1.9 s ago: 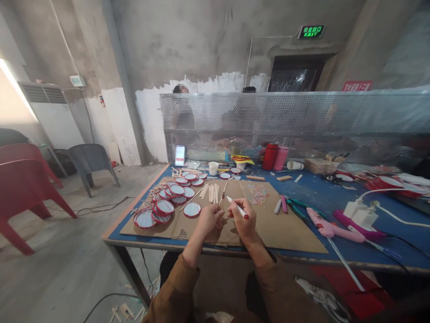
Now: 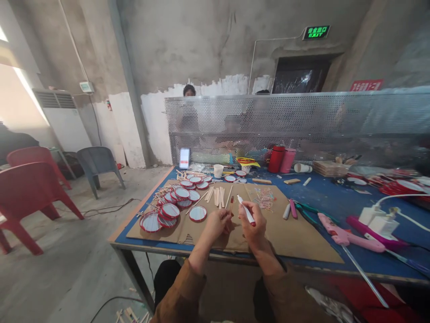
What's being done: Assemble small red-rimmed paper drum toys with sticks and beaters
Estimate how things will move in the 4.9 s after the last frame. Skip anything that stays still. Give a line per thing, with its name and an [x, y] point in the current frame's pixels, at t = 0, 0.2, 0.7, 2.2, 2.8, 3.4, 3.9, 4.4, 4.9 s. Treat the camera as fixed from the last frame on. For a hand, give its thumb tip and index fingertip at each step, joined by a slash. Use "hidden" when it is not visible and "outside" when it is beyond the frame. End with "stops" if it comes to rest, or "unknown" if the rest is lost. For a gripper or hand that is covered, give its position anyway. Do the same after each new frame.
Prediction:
white marker with red end: [247, 211] [247, 209] [249, 213] [242, 214] [244, 211] [271, 211] stops
pink marker: [293, 209] [293, 209] [293, 209] [293, 209] [293, 209] [293, 209] [293, 209] [295, 204] [298, 202]
right hand: [241, 208]/[242, 204] [240, 207]/[243, 203] [243, 207]/[244, 209] [237, 208]/[237, 208] [239, 210]/[237, 206] [293, 207]/[285, 200] [304, 208]/[299, 210] [295, 211]/[294, 216] [296, 212]/[295, 216]

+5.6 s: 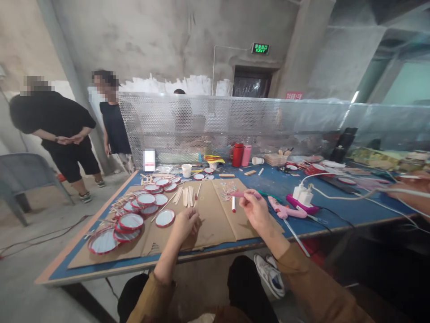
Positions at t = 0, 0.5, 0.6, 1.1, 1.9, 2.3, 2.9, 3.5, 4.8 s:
pink marker: [246, 195] [225, 209] [222, 211] [238, 200] stops
pale gray marker: [246, 200] [246, 200] [246, 200] hidden hidden [224, 200] [208, 215] stops
right hand: [244, 193]/[246, 195] [222, 203]/[223, 205] [218, 206]/[217, 207] [244, 199]/[236, 197] [245, 198]/[241, 199] [221, 201]/[218, 196] [204, 212]/[203, 209] stops

